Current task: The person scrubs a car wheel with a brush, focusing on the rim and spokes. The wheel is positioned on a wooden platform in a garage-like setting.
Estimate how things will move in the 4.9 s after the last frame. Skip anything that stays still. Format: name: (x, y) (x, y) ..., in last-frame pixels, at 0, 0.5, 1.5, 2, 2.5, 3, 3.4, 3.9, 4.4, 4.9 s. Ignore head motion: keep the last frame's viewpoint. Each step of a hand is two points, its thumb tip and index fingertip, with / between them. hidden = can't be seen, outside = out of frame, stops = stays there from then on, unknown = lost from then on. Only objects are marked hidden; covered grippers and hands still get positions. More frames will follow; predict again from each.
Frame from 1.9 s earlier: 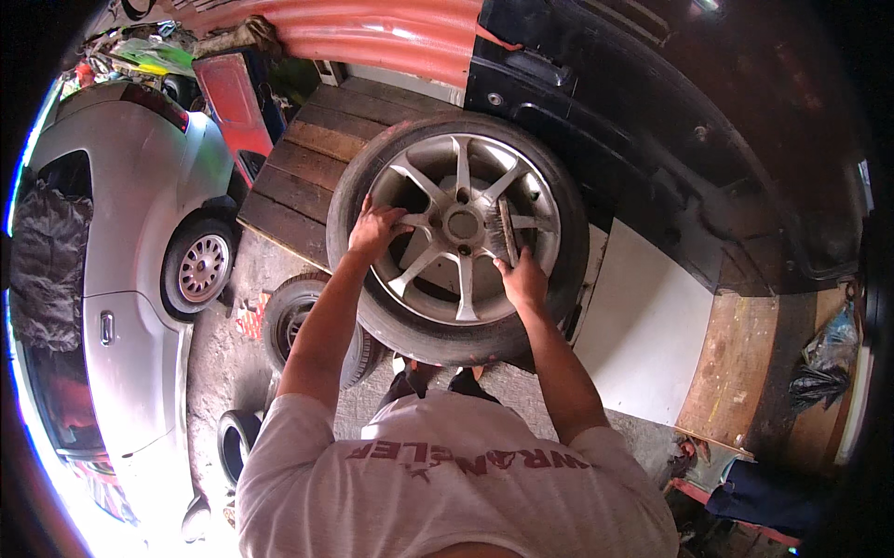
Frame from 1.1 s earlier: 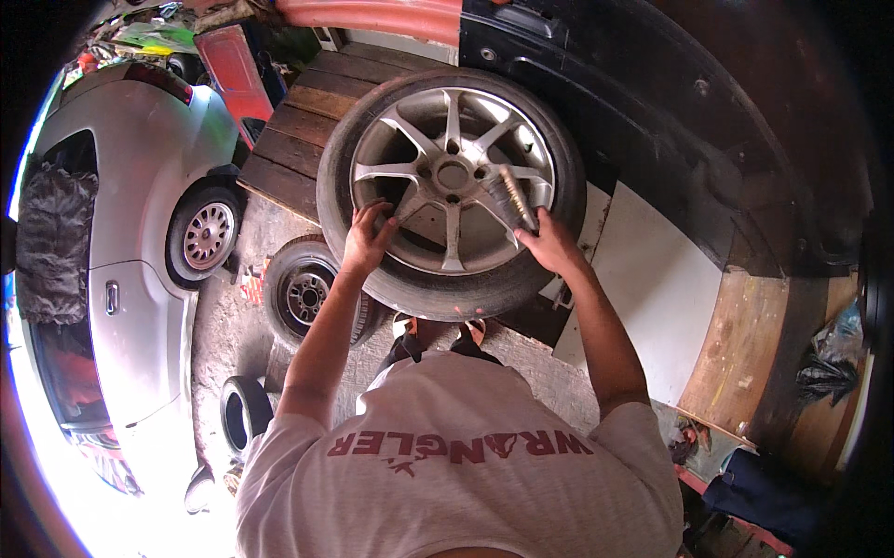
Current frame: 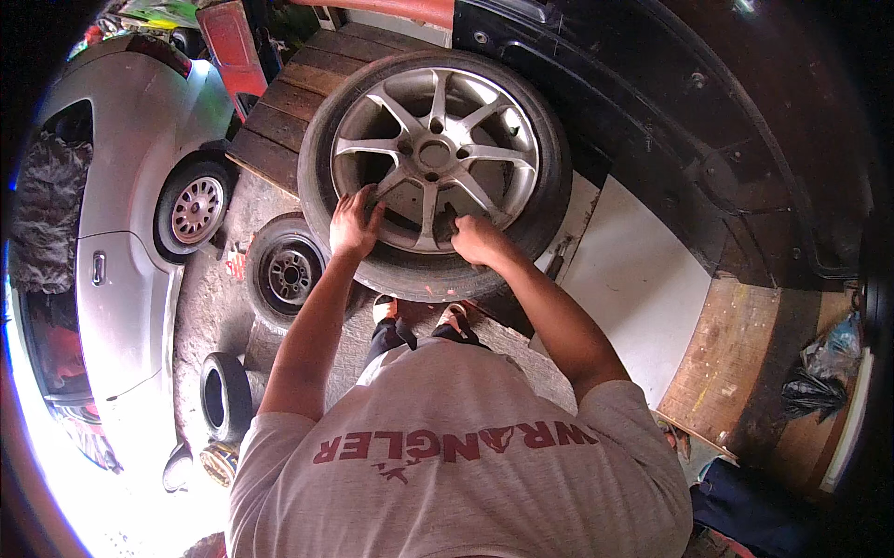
wooden scrub brush: (454, 223) (449, 227) (476, 231) (474, 248) (480, 251) (475, 250) (451, 247) (450, 248) (457, 238) (459, 229)
right hand: (458, 242)/(463, 240) (453, 247)/(461, 229) (495, 259)/(499, 229) (501, 259)/(493, 238) (507, 260)/(496, 241) (499, 260)/(490, 241) (480, 254)/(470, 236) (473, 256)/(472, 234) (479, 249)/(487, 230) (481, 240)/(490, 228)

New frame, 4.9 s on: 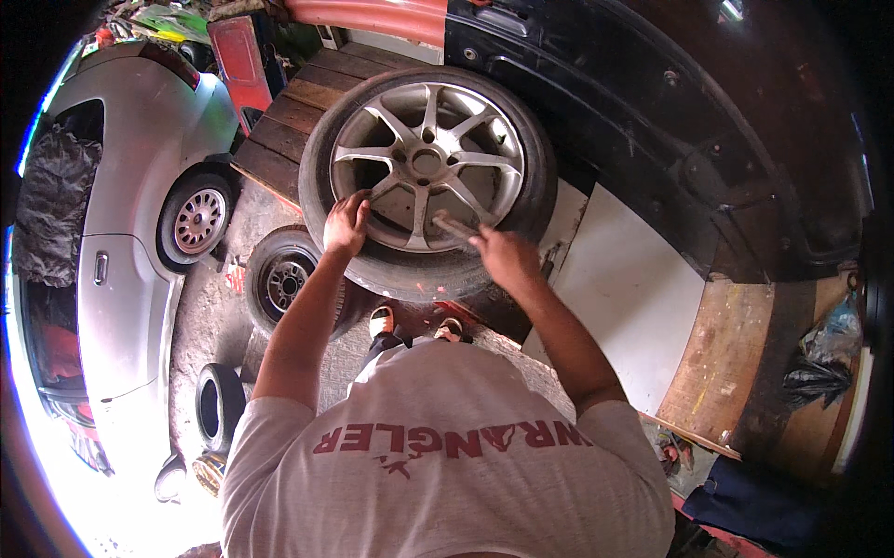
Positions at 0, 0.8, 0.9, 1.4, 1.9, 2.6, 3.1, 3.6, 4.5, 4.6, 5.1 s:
wooden scrub brush: (457, 229) (465, 234) (460, 230) (458, 226) (472, 224) (505, 206) (512, 208) (516, 204) (502, 218) (511, 203) (511, 197)
left hand: (367, 201)/(366, 191) (372, 207)/(364, 194) (372, 207)/(364, 194) (377, 208)/(369, 195) (380, 208)/(371, 194) stops
right hand: (477, 238)/(486, 229) (492, 253)/(488, 232) (486, 246)/(481, 230) (477, 240)/(483, 239) (494, 237)/(495, 230) (511, 234)/(518, 207) (516, 234)/(527, 208) (518, 228)/(529, 211) (502, 239)/(517, 218) (509, 229)/(525, 208) (511, 224)/(526, 202)

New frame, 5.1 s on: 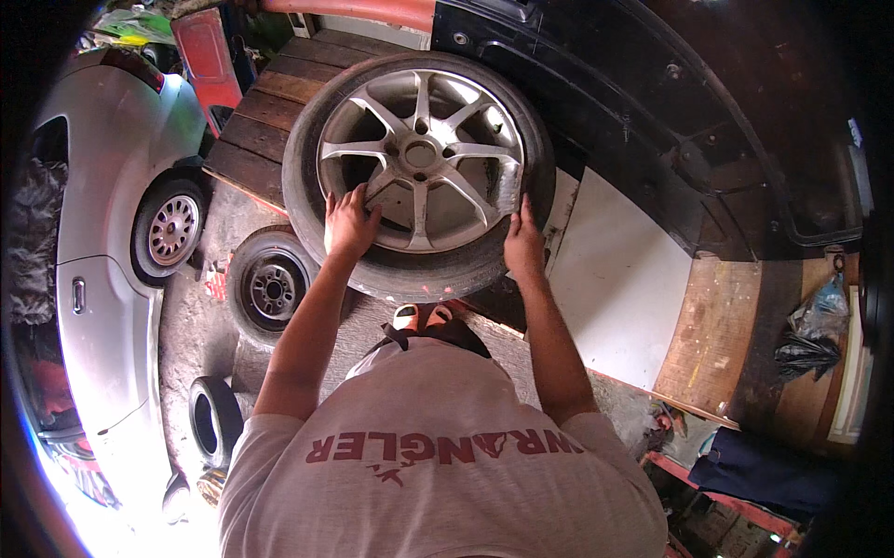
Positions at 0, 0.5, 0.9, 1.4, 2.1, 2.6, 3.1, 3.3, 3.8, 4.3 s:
wooden scrub brush: (511, 188) (500, 201) (494, 229) (469, 210) (459, 236) (460, 186) (487, 189) (489, 194) (489, 197) (464, 162)
left hand: (378, 206)/(363, 183) (379, 207)/(364, 183) (376, 206)/(363, 183) (367, 199)/(362, 183) (360, 196)/(359, 186) stops
right hand: (512, 216)/(526, 192) (503, 226)/(511, 198) (500, 264)/(501, 229) (488, 235)/(471, 210) (460, 224)/(455, 234) (475, 187)/(469, 205) (492, 196)/(491, 181) (502, 210)/(500, 193) (506, 213)/(500, 189) (479, 194)/(474, 164)

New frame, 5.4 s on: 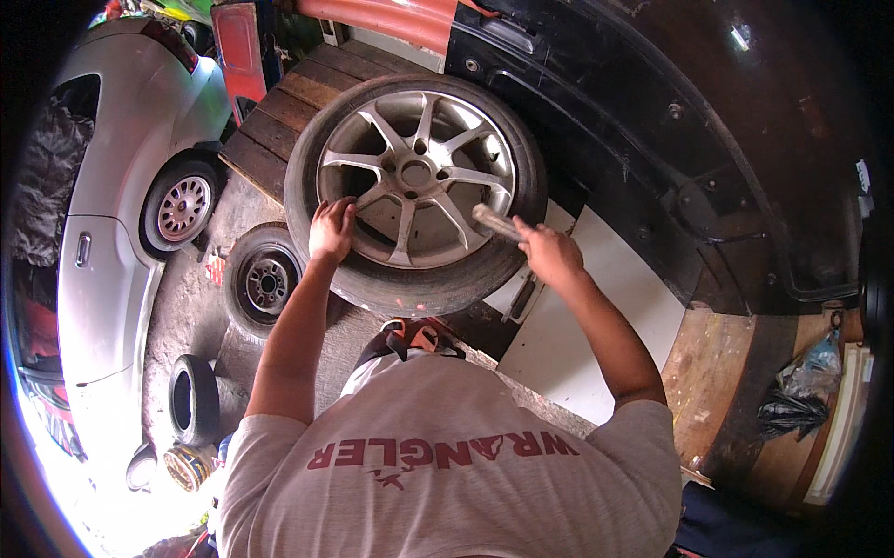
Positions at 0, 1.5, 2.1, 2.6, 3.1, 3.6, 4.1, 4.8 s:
wooden scrub brush: (496, 223) (508, 209) (488, 227) (486, 193) (491, 198) (481, 210) (480, 221) (511, 214)
left hand: (352, 204)/(351, 199) (351, 205)/(351, 199) (351, 212)/(350, 205) (351, 209)/(350, 202) (352, 209)/(351, 203) (372, 211)/(362, 199) (385, 208)/(374, 200) (382, 203)/(373, 199)
right hand: (525, 242)/(520, 217) (526, 226)/(525, 205) (511, 244)/(503, 222) (516, 199)/(502, 186) (516, 200)/(512, 197) (498, 217)/(499, 207) (492, 221)/(502, 232) (521, 233)/(540, 229)

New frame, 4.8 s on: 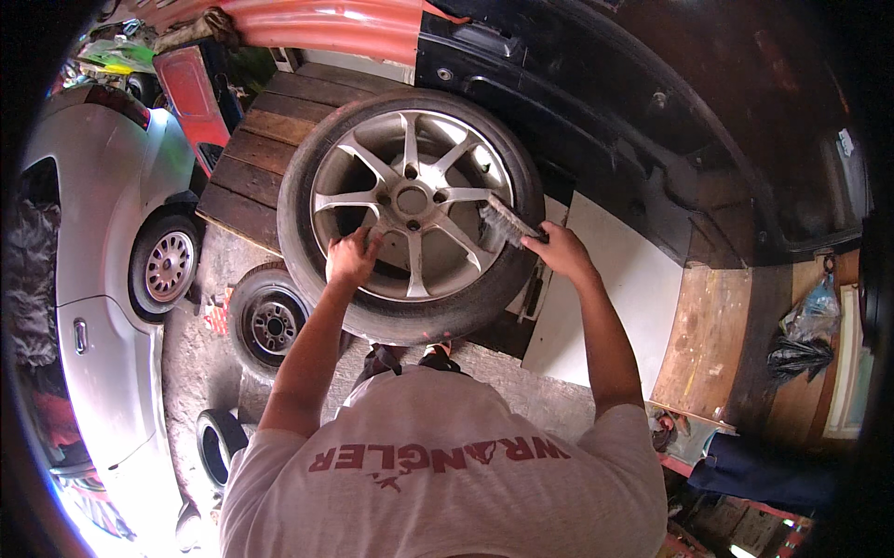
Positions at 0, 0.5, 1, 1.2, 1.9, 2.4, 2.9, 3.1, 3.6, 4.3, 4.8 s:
wooden scrub brush: (510, 222) (489, 218) (506, 234) (485, 194) (447, 187) (445, 200) (445, 216) (443, 219) (446, 212) (450, 262) (444, 277)
left hand: (380, 235)/(368, 231) (375, 237)/(365, 226) (378, 236)/(365, 226) (378, 236)/(364, 224) (388, 236)/(368, 226) (383, 241)/(362, 231) (374, 234)/(358, 217) (370, 225)/(356, 205) (356, 220)/(348, 195) (358, 271)/(342, 245) (356, 272)/(344, 251)
right hand: (524, 240)/(539, 230) (506, 233)/(507, 211) (521, 248)/(526, 227) (490, 223)/(512, 206) (466, 202)/(476, 183) (472, 213)/(477, 198) (469, 238)/(473, 220) (464, 245)/(469, 228) (451, 243)/(473, 223) (477, 289)/(463, 262) (457, 288)/(459, 286)

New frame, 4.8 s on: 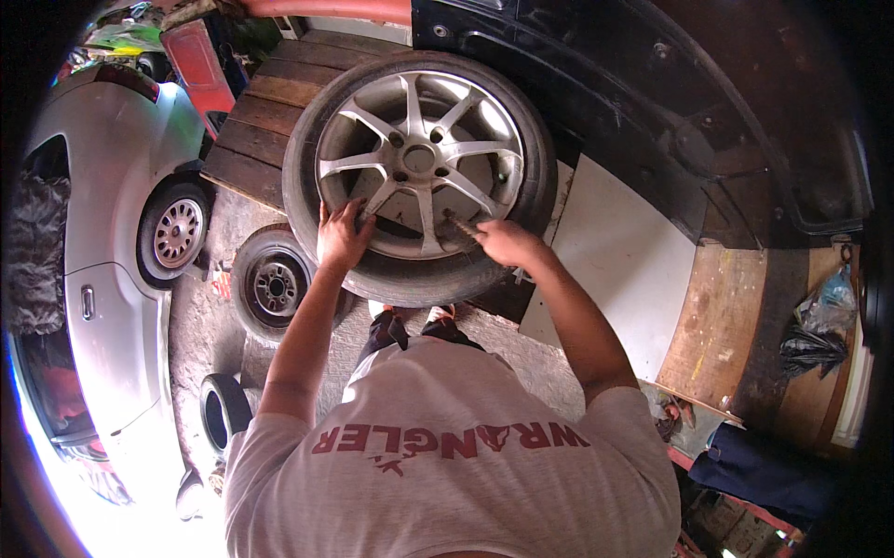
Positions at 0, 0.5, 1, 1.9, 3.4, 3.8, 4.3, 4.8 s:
silver alloy car wheel with tire: (419, 165) (419, 165) (421, 166) (424, 172) (424, 178) (425, 184) stops
wooden scrub brush: (464, 226) (448, 229) (451, 223) (458, 211) (478, 155) (479, 177) (484, 192) (484, 236)
left hand: (372, 218)/(361, 198) (371, 217)/(359, 200) (373, 219)/(361, 200) (378, 227)/(367, 208) (363, 184)/(353, 168) (365, 176)/(357, 159) (364, 175)/(358, 149) (375, 229)/(351, 199)
right hand: (477, 237)/(479, 237) (456, 244)/(464, 250) (453, 242)/(462, 246) (469, 239)/(473, 210) (494, 171)/(504, 155) (497, 197)/(509, 179) (494, 216)/(510, 200) (499, 262)/(500, 225)

